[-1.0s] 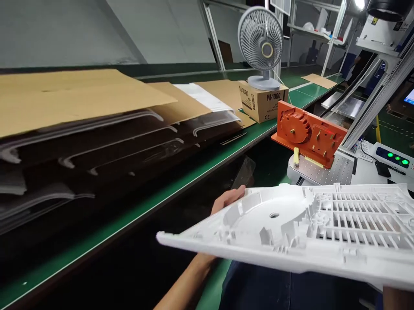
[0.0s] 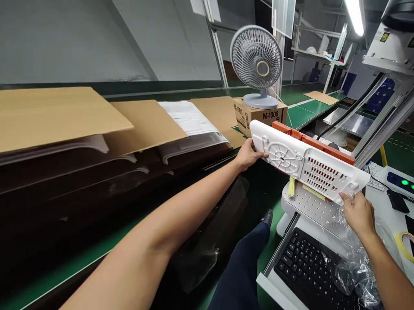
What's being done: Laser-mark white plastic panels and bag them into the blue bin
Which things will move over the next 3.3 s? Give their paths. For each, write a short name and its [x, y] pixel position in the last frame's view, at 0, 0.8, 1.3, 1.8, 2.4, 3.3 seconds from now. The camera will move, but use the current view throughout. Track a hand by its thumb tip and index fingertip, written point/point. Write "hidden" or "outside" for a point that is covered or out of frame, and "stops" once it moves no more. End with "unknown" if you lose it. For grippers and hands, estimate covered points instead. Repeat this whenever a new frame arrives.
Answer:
white vented plastic panel: [305, 165] [308, 159] [307, 157] [307, 160] [309, 173] [309, 173]
clear plastic bag: [357, 261] [352, 248] [354, 254] outside hidden hidden
left hand: [270, 155]/[261, 141] [272, 151]/[263, 137] [272, 152]/[263, 141] [274, 161]/[263, 146] [323, 285]/[330, 275] outside

